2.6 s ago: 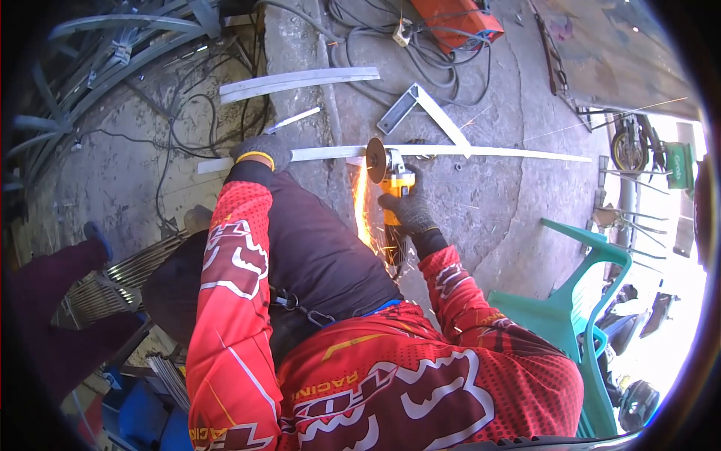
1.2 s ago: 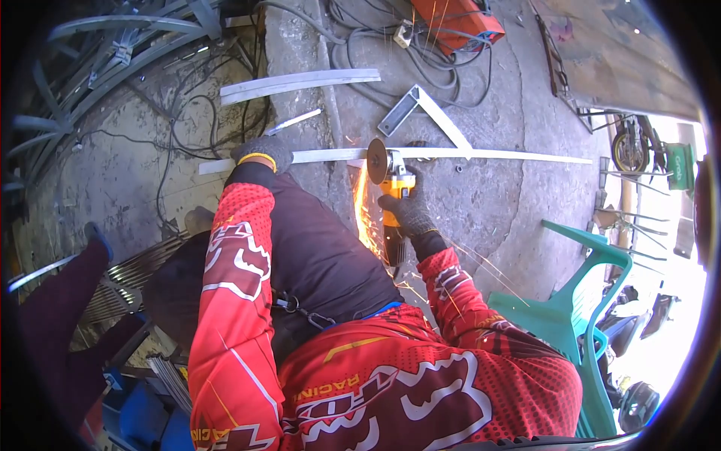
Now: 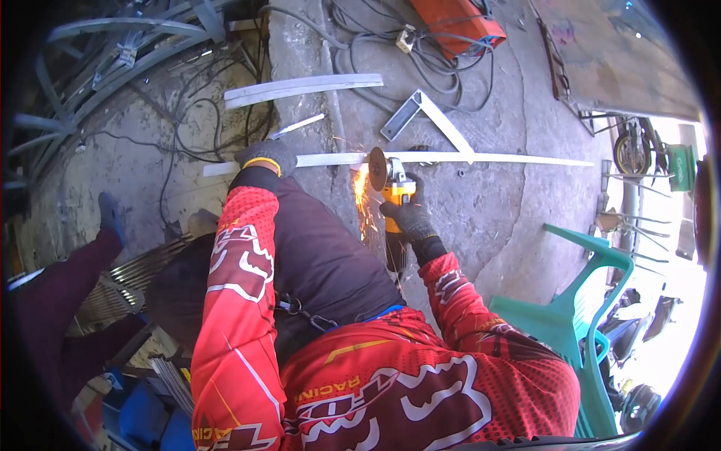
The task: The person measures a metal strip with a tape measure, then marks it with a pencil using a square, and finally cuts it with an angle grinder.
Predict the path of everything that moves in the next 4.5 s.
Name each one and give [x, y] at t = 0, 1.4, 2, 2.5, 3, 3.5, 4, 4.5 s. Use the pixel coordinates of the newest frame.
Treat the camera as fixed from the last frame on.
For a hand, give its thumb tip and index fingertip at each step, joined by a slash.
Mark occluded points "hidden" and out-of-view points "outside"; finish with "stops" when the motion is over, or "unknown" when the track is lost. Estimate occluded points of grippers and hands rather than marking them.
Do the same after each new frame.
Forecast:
yellow angle grinder: [397, 200] [428, 193] [373, 181] [370, 177] [402, 189] [401, 194] [375, 187] [368, 178]
flat metal strip piece: [294, 161] [254, 213] [250, 219] [252, 218] [245, 235] [257, 233] stops
left hand: [286, 159]/[280, 154] [255, 218]/[242, 221] [254, 220]/[243, 223] [255, 219]/[245, 220] [263, 247]/[239, 239] [261, 250]/[256, 243] [258, 248]/[259, 236] [260, 241]/[253, 241]
right hand: [382, 206]/[402, 176] [415, 203]/[439, 168] [370, 196]/[382, 151] [365, 191]/[379, 148] [387, 201]/[414, 160] [388, 205]/[411, 161] [373, 200]/[383, 157] [365, 193]/[377, 149]

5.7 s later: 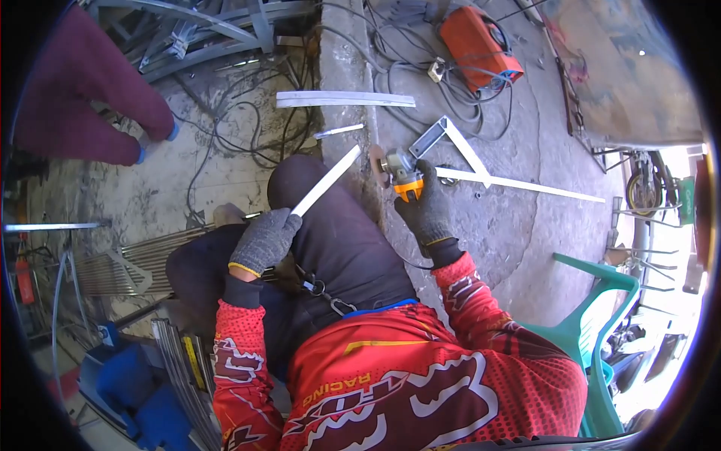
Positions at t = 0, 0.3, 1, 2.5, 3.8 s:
yellow angle grinder: [408, 187] [392, 180] [400, 191] [427, 200] [384, 179]
flat metal strip piece: [293, 214] [291, 215] [293, 216] [257, 233] [267, 202]
left hand: [297, 224]/[287, 223] [292, 225]/[288, 220] [296, 219]/[290, 230] [235, 235]/[257, 218] [284, 196]/[272, 196]
right hand: [401, 198]/[419, 163] [390, 191]/[404, 154] [387, 205]/[404, 167] [413, 209]/[434, 173] [380, 193]/[394, 155]

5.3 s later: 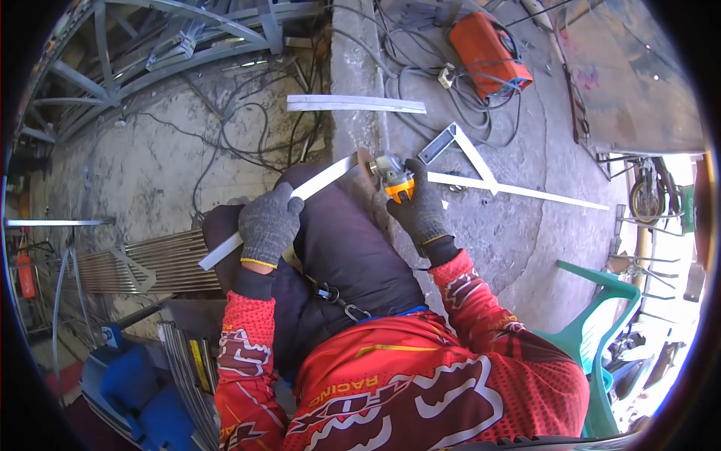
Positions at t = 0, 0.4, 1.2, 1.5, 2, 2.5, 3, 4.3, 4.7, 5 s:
yellow angle grinder: [399, 188] [403, 199] [408, 201] [411, 194] [390, 177] [397, 191] [391, 185] [403, 200] [410, 201] [410, 192]
left hand: [298, 200]/[285, 200] [298, 199]/[284, 200] [299, 201]/[285, 195] [290, 201]/[280, 201] [288, 189]/[275, 193] [288, 189]/[275, 193] [287, 188]/[274, 193] [294, 199]/[279, 205] [298, 206]/[283, 204] [290, 193]/[276, 197]
right hand: [393, 202]/[409, 165] [398, 210]/[411, 175] [400, 215]/[416, 177] [402, 208]/[421, 172] [385, 193]/[398, 154] [387, 201]/[405, 169] [383, 198]/[398, 164] [390, 215]/[402, 173] [396, 216]/[411, 176] [398, 208]/[416, 167]

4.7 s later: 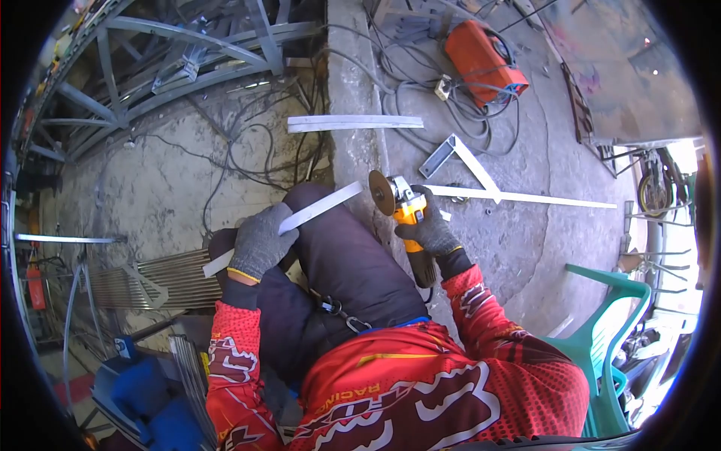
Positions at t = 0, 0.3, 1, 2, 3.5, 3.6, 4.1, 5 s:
yellow angle grinder: [409, 216] [408, 208] [407, 211] [409, 203] [465, 209] [464, 208] [490, 230] [486, 273]
left hand: [299, 226]/[285, 224] [292, 213]/[279, 218] [294, 216]/[282, 218] [295, 218]/[282, 222] [466, 269]/[448, 241] [462, 268]/[444, 240] [443, 271]/[445, 245] [280, 241]/[276, 224]
right hand: [396, 231]/[410, 191] [397, 224]/[413, 183] [395, 227]/[410, 188] [401, 220]/[413, 179] [491, 207]/[460, 195] [488, 209]/[459, 195] [482, 232]/[475, 232] [485, 266]/[478, 266]

